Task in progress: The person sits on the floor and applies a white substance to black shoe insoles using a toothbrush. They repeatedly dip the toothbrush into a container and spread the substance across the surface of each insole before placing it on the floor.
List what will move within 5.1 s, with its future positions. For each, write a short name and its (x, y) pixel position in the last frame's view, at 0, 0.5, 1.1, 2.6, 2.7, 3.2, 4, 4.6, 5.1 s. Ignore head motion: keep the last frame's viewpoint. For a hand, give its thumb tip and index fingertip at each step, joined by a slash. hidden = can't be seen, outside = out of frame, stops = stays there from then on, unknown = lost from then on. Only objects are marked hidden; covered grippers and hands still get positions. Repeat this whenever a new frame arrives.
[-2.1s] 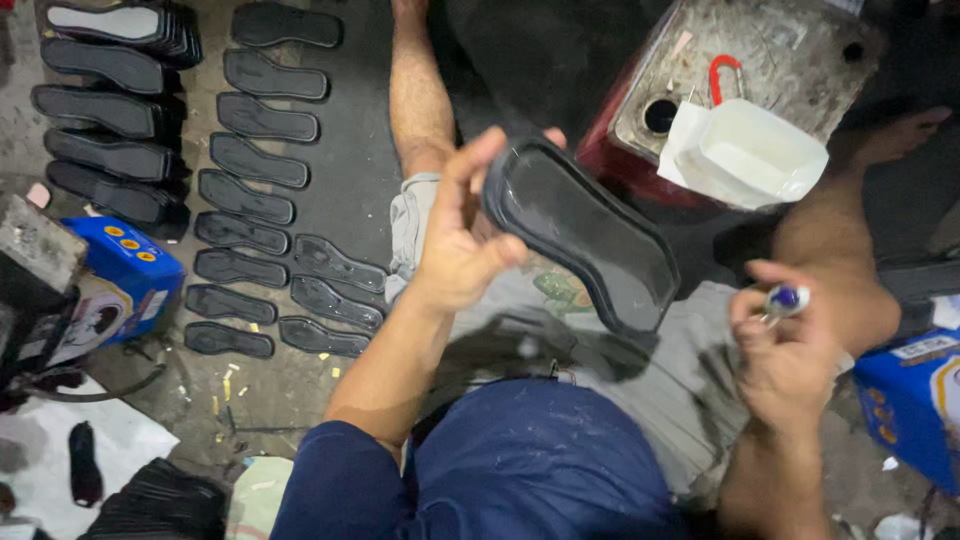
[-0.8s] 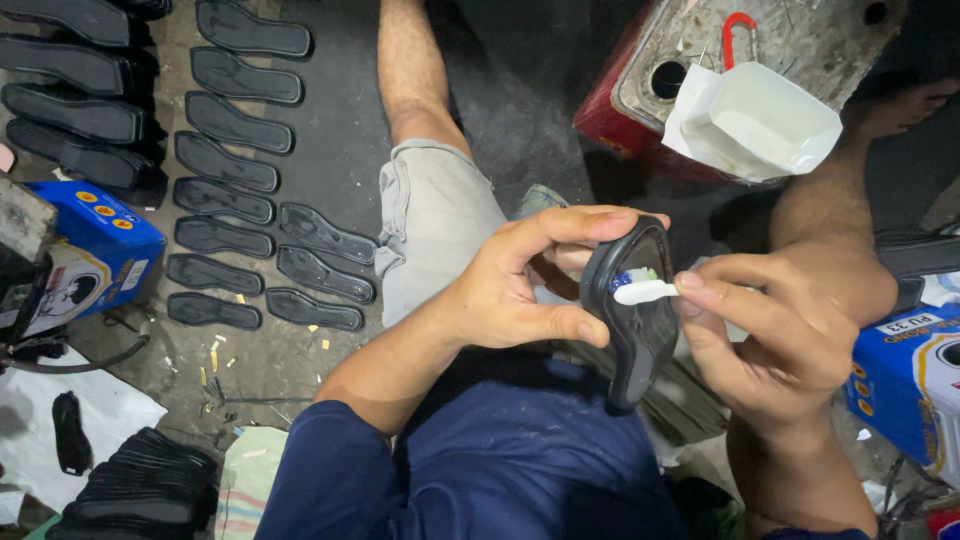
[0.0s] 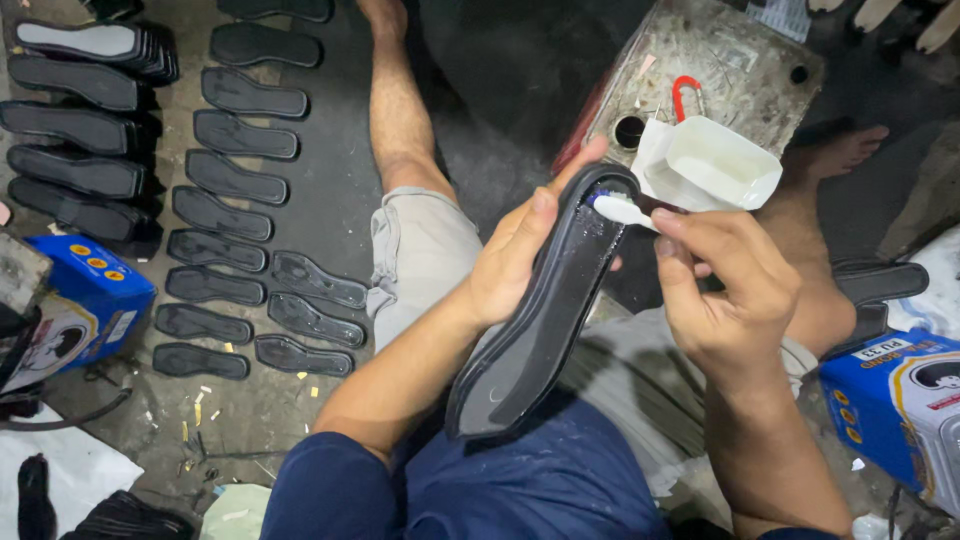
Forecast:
white toothbrush: (645, 219) (623, 243) (607, 267) (669, 241) (662, 242) (642, 267) (604, 316) (604, 335) (594, 348)
black shoe insole: (543, 303) (545, 322) (548, 310) (597, 294) (596, 295) (597, 282) (582, 251) (580, 252) (555, 245)
left hand: (538, 191)/(597, 150) (541, 204)/(592, 154) (530, 188)/(575, 144) (569, 271)/(608, 239) (569, 275)/(609, 239) (562, 269)/(593, 229) (546, 251)/(572, 205) (547, 250)/(572, 207) (516, 220)/(555, 206)
right hand: (668, 243)/(667, 218) (644, 254)/(642, 238) (627, 275)/(620, 256) (673, 254)/(672, 234) (674, 253)/(675, 235) (654, 275)/(653, 261) (619, 319)/(617, 308) (623, 338)/(617, 324) (624, 342)/(621, 333)

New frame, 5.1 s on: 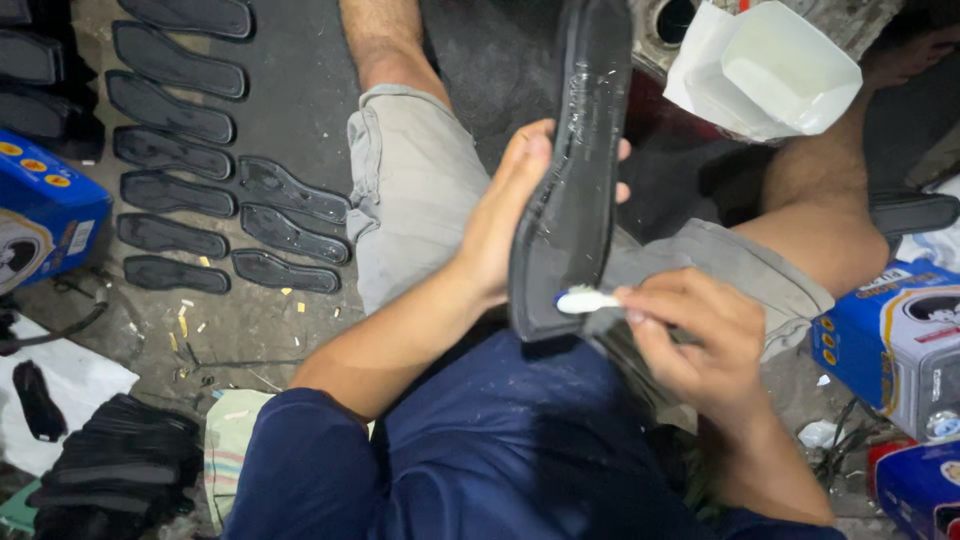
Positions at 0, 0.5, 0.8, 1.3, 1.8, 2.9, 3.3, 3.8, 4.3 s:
white toothbrush: (612, 301) (822, 80) (774, 192) (642, 239) (623, 269) (903, 253) (914, 237) (929, 215) (696, 267)
black shoe insole: (576, 172) (577, 181) (594, 161) (632, 172) (618, 175) (673, 265) (737, 224) (668, 189) (685, 242)
left hand: (530, 138)/(581, 118) (514, 157)/(606, 185) (521, 162)/(581, 125) (570, 195)/(615, 136) (561, 187)/(605, 137) (583, 181)/(674, 223) (505, 140)/(598, 153) (594, 309)/(577, 169) (609, 353)/(628, 211)
right hand: (649, 297)/(648, 288) (840, 92)/(840, 69) (782, 207)/(785, 189) (658, 248)/(659, 232) (641, 271)/(642, 261) (851, 276)/(893, 168) (874, 291)/(895, 198) (854, 246)/(935, 202) (707, 264)/(725, 252)

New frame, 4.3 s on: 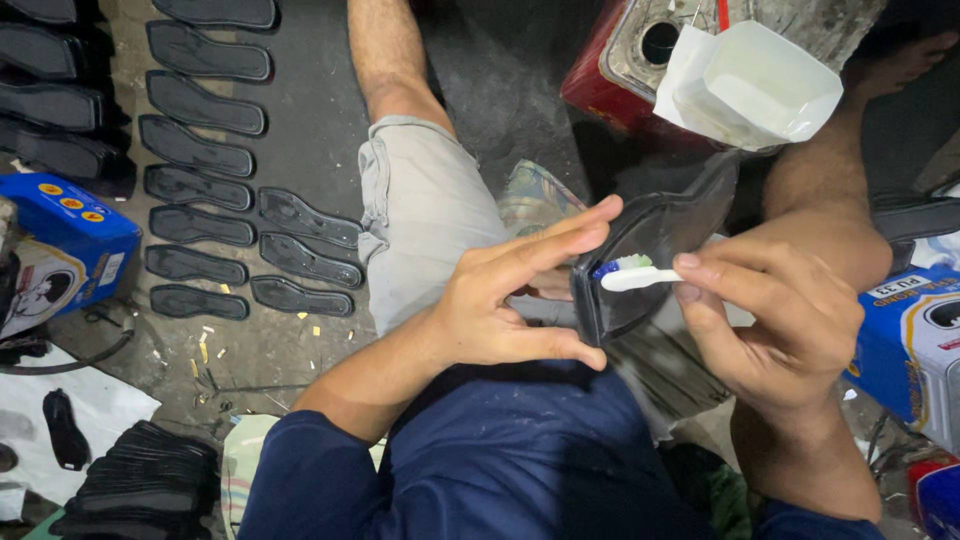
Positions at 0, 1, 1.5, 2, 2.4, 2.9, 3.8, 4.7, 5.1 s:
white toothbrush: (667, 276) (658, 294) (658, 313) (663, 328) (668, 335) (690, 359) (706, 234) (724, 174) (640, 116)
black shoe insole: (653, 252) (632, 266) (617, 268) (606, 288) (608, 304) (589, 304) (543, 248) (547, 238) (491, 205)
left hand: (591, 362)/(596, 225) (583, 368)/(588, 225) (578, 360)/(581, 218) (576, 371)/(595, 224) (578, 376)/(607, 239) (544, 334)/(576, 206) (457, 122)/(573, 100) (482, 114)/(588, 109) (429, 157)/(534, 158)
right hand: (679, 273)/(691, 260) (674, 290)/(686, 275) (674, 319)/(680, 292) (684, 336)/(685, 306) (687, 335)/(686, 308) (702, 356)/(706, 322) (632, 219)/(633, 206) (665, 165)/(678, 183) (598, 144)/(630, 141)

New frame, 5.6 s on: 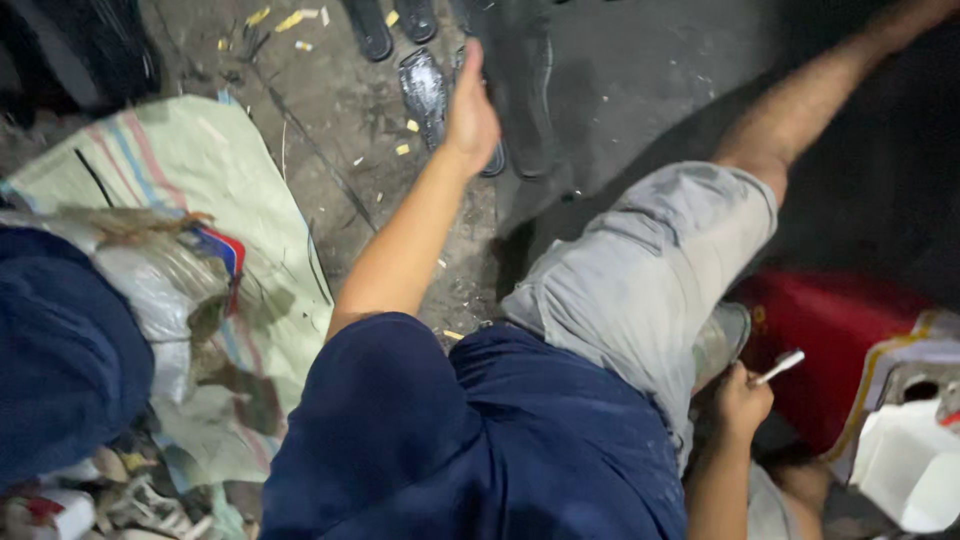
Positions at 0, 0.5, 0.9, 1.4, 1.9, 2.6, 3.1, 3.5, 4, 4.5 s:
white toothbrush: (773, 370) (781, 380) (787, 390) (781, 377) (758, 364) (821, 387) outside (677, 525) (695, 514) (682, 513)
black shoe insole: (487, 127) (398, 140) (396, 131) (394, 121) (505, 135) stops
stack of black insoles: hidden hidden hidden hidden hidden hidden outside outside outside (741, 534)
left hand: (467, 41)/(506, 31) (387, 109)/(389, 122) (380, 97)/(368, 115) (383, 105)/(364, 112) (586, 153)/(568, 121) (774, 240)/(821, 181) (694, 278)/(752, 250) (728, 275)/(789, 242) (746, 271)/(805, 234) (749, 276)/(806, 239)
right hand: (739, 346)/(724, 371) (748, 346)/(722, 378) (762, 352)/(743, 391) (758, 344)/(734, 377) (702, 358)/(723, 360) (788, 387)/(802, 393) outside (728, 539)/(712, 520) (744, 539)/(729, 507) (730, 529)/(708, 507)

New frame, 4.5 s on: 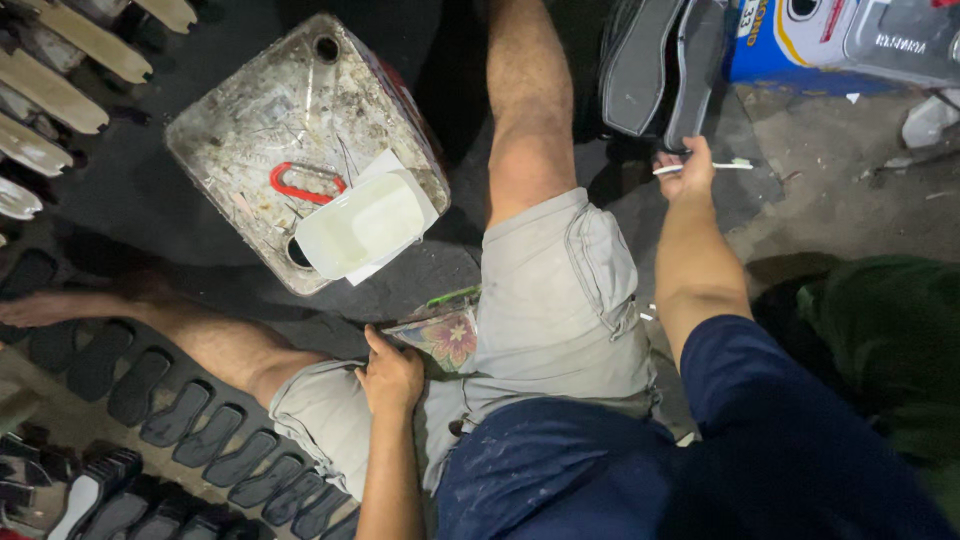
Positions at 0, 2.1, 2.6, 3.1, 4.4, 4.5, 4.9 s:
white toothbrush: (702, 166) hidden hidden hidden (367, 244) (353, 201) (328, 182)
black shoe insole: hidden hidden hidden hidden (387, 409) (384, 398) (372, 394)
stack of black insoles: (696, 72) hidden hidden hidden (232, 203) stops
left hand: (409, 347)/(362, 324) (336, 357)/(275, 371) (337, 356)/(281, 357) (351, 353)/(298, 355) (320, 398)/(370, 341) (329, 398)/(377, 343) (315, 396)/(372, 342)

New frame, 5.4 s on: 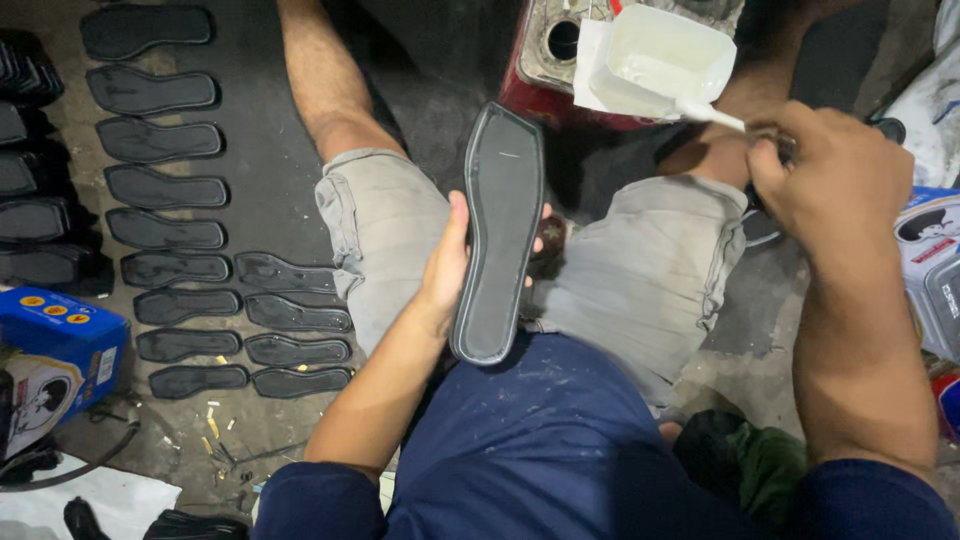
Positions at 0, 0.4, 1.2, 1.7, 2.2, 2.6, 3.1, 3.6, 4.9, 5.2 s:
white toothbrush: (735, 123) (600, 199) (586, 220) (588, 223) (590, 229) (596, 224) (588, 254) (605, 240) (777, 243) (651, 302)
black shoe insole: (498, 233) (537, 265) (534, 282) (533, 282) (535, 285) (536, 286) (537, 282) (540, 282) (526, 335) (527, 390)
left hand: (454, 195)/(531, 194) (486, 238)/(570, 241) (486, 254)/(563, 286) (486, 257)/(561, 292) (486, 262)/(561, 295) (488, 263)/(560, 294) (489, 258)/(563, 282) (492, 261)/(564, 294) (499, 286)/(567, 336) (539, 330)/(563, 407)
right hand: (761, 141)/(762, 125) (628, 218)/(626, 200) (614, 227)/(610, 216) (615, 227)/(613, 214) (622, 232)/(614, 219) (627, 229)/(622, 215) (610, 256)/(610, 239) (626, 246)/(625, 230) (679, 265)/(694, 223) (650, 313)/(614, 294)

